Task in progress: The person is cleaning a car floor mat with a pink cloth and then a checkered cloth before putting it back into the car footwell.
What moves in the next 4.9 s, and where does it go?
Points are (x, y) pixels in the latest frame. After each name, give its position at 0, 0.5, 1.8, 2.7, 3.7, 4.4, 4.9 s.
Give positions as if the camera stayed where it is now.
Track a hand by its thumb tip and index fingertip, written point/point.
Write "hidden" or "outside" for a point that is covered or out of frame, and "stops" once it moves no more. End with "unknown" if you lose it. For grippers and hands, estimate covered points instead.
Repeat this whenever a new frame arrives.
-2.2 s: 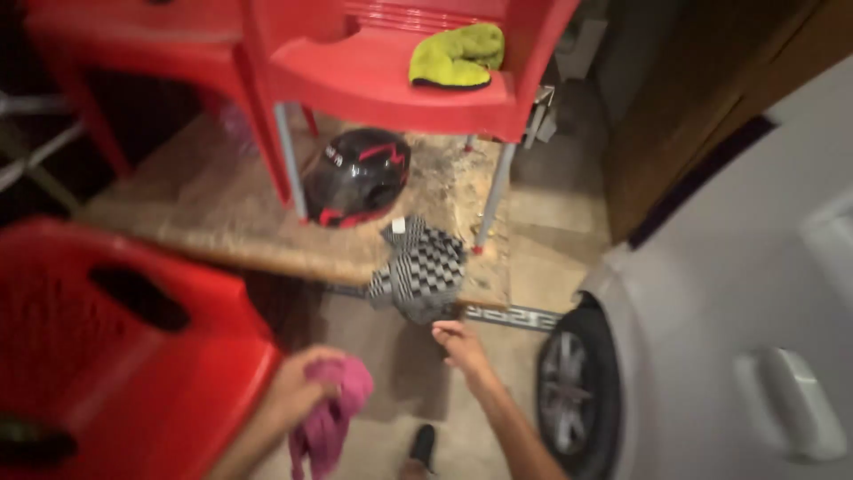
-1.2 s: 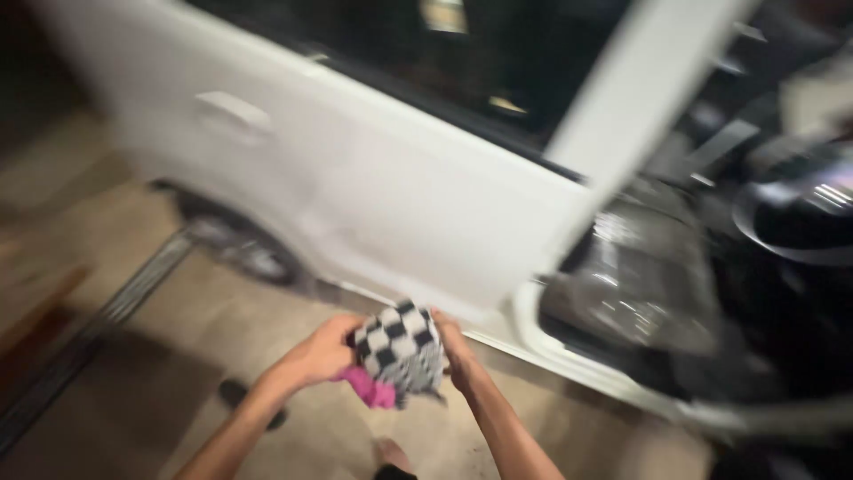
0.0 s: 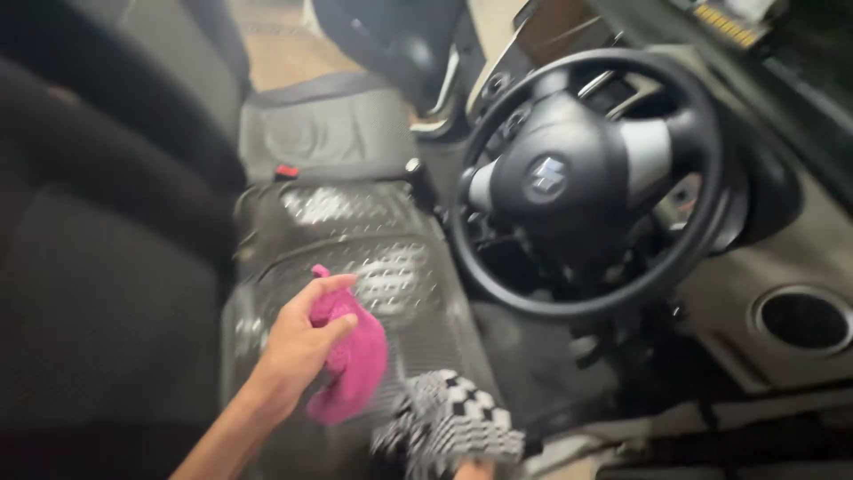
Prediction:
pink cloth: (349, 353) (502, 265) (483, 285) stops
black and white checkered cloth: hidden hidden (346, 296) (336, 260) (344, 309) (367, 342) (345, 401)
left hand: (355, 324)/(358, 289) (529, 272)/(528, 237) (291, 449)/(275, 377) (293, 328)/(269, 274) (292, 327)/(273, 273) (293, 350)/(263, 318) (275, 392)/(258, 345)

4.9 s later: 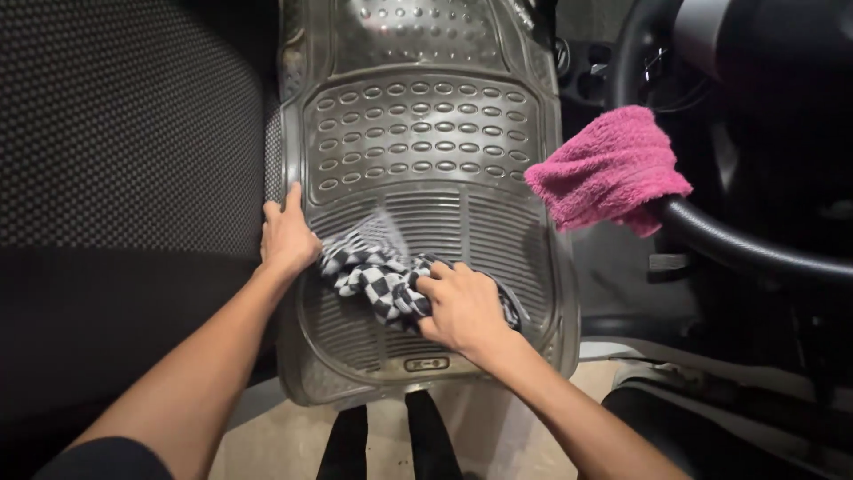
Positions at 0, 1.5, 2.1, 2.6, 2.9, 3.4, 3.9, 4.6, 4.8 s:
black and white checkered cloth: (393, 277) (355, 297) (366, 226) (413, 257) (378, 274) (429, 293) (478, 295) (511, 227) (497, 226)
translucent gray car floor mat: (426, 187) (431, 192) (430, 157) (423, 155) (429, 161) (422, 157) stops
left hand: (314, 241)/(296, 183) (301, 227)/(291, 184) (307, 190)/(314, 151) (319, 224)/(329, 177) (314, 249)/(331, 195) (309, 268)/(330, 192) stops
right hand: (423, 313)/(417, 286) (365, 326)/(346, 283) (343, 258)/(341, 221) (416, 315)/(400, 278) (314, 329)/(292, 291) (405, 365)/(389, 312) (484, 380)/(462, 327) (511, 279)/(516, 246) (479, 266)/(488, 234)

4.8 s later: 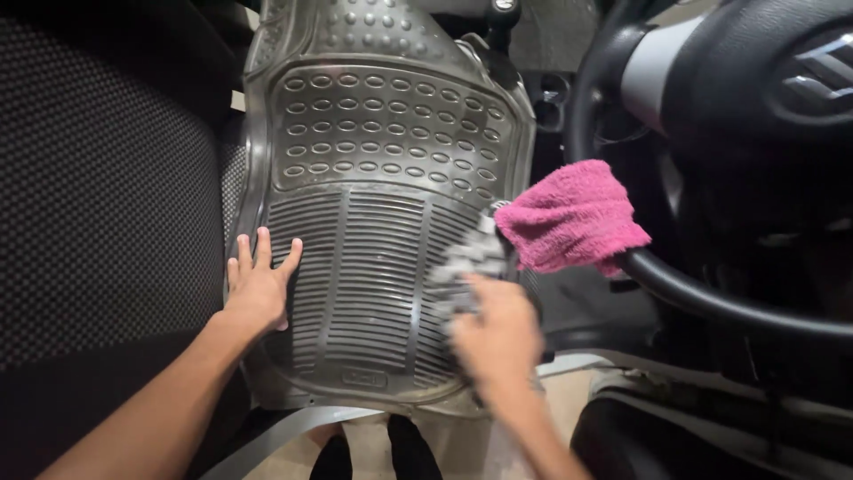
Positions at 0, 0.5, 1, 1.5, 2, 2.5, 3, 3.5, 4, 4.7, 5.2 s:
black and white checkered cloth: (471, 273) (456, 245) (346, 177) (343, 306) (323, 214) (311, 160) (284, 166) (379, 135) (465, 180) (474, 246) (479, 262)
left hand: (279, 326)/(299, 239) (292, 316)/(307, 235) (278, 298)/(298, 230) (275, 282)/(296, 234) (272, 282)/(284, 266) (273, 289)/(299, 235) (269, 284)/(288, 236) (272, 285)/(294, 231) (269, 299)/(289, 240) (277, 327)/(293, 241) (276, 322)/(296, 240)
right hand: (455, 315)/(462, 281) (448, 301)/(448, 270) (367, 149)/(360, 128) (370, 287)/(356, 279) (321, 215)/(304, 197) (304, 179)/(290, 156) (266, 191)/(251, 178) (359, 163)/(352, 147) (475, 222)/(475, 191) (470, 295)/(467, 258) (482, 273)/(496, 269)

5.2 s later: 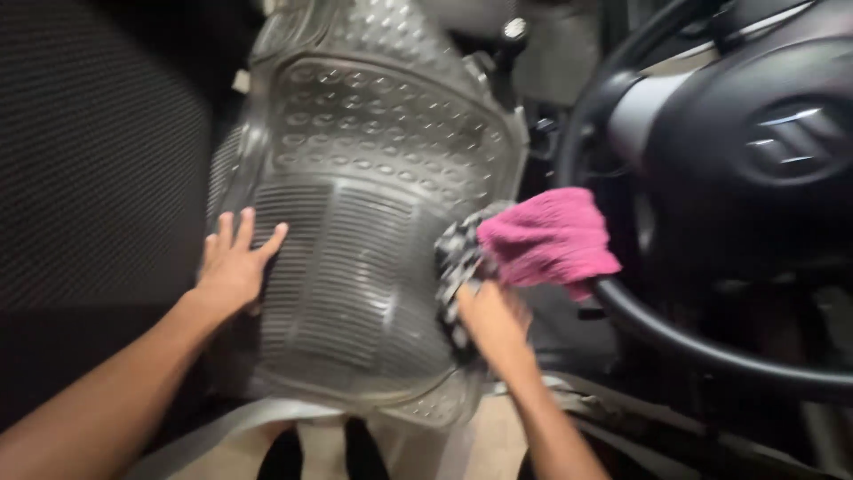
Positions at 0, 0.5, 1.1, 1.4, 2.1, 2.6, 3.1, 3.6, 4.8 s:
black and white checkered cloth: (464, 269) (463, 292) (450, 304) (477, 320) (466, 311) (437, 303) (401, 292) (345, 283) (304, 143)
left hand: (256, 302)/(288, 224) (260, 307)/(293, 223) (255, 303)/(287, 223) (263, 288)/(291, 224) (261, 292)/(290, 218) (258, 306)/(290, 225) (255, 303)/(286, 221) (257, 259)/(285, 215) (262, 265)/(281, 212)
right hand: (466, 280)/(479, 278) (469, 270)/(490, 250) (455, 292)/(479, 259) (471, 297)/(487, 256) (467, 289)/(484, 262) (443, 289)/(461, 252) (409, 302)/(407, 267) (356, 285)/(345, 259) (300, 171)/(280, 133)

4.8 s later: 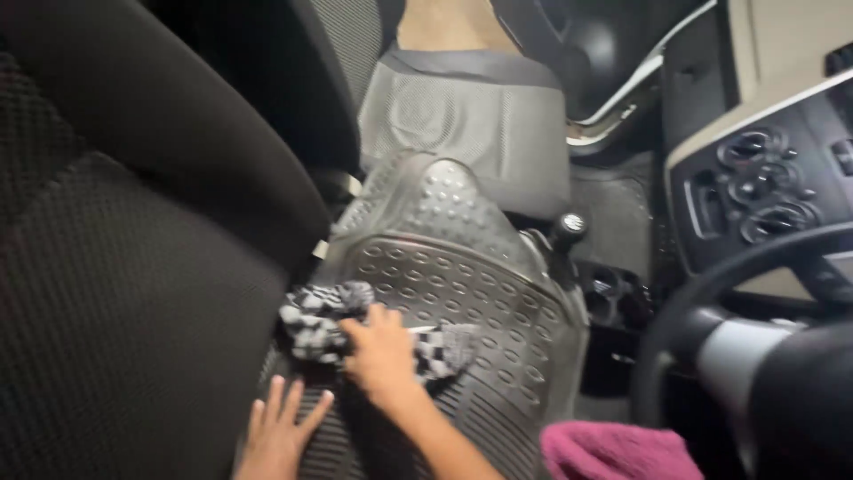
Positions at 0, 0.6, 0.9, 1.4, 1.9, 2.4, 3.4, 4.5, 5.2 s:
black and white checkered cloth: (367, 331) (532, 378) (399, 372) outside outside outside outside outside (533, 478)
translucent gray car floor mat: (433, 353) (424, 364) (427, 374) (427, 407) (422, 434) (430, 402) (433, 394) stops
left hand: (301, 444)/(330, 385) (287, 457)/(326, 405) (293, 456)/(332, 399) (282, 420)/(279, 406) outside outside outside outside (329, 449)/(307, 399)
right hand: (358, 358)/(345, 322) (527, 416)/(536, 390) (404, 404)/(394, 370) outside outside outside outside outside outside/(562, 469)

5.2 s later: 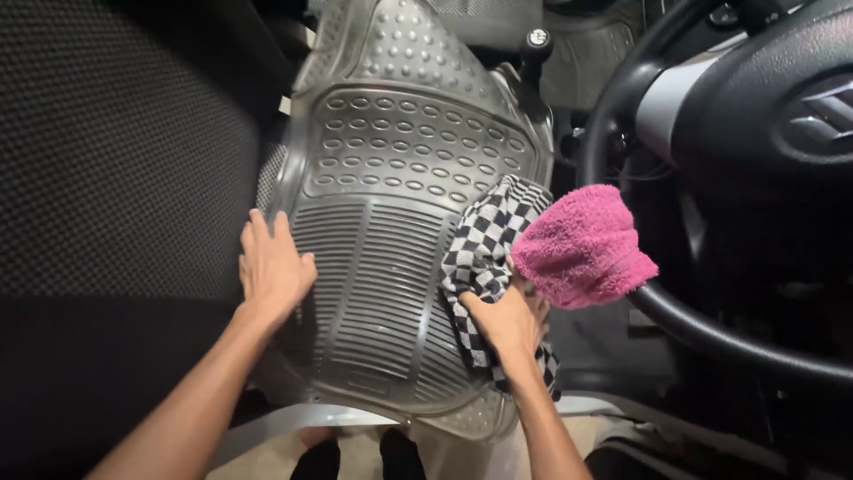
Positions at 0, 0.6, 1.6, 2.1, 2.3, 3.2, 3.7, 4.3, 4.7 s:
black and white checkered cloth: (490, 264) (491, 277) (362, 262) (307, 147) (326, 102) (313, 111) (314, 101) (306, 123) (322, 194)
translucent gray car floor mat: (404, 211) (409, 216) (409, 243) (402, 233) (392, 212) (391, 238) (398, 241) (402, 250) (402, 253)
left hand: (314, 262)/(286, 223) (296, 239)/(296, 223) (314, 233)/(305, 173) (315, 252)/(295, 179) (312, 244)/(292, 164) (314, 246)/(293, 172) (316, 249)/(297, 180) (318, 253)/(302, 186) (313, 253)/(298, 204)
right hand: (464, 299)/(516, 257) (483, 308)/(506, 285) (376, 290)/(355, 256) (303, 153)/(301, 138) (333, 122)/(321, 100) (301, 120)/(290, 76) (316, 109)/(304, 71) (313, 117)/(305, 92) (318, 199)/(328, 172)

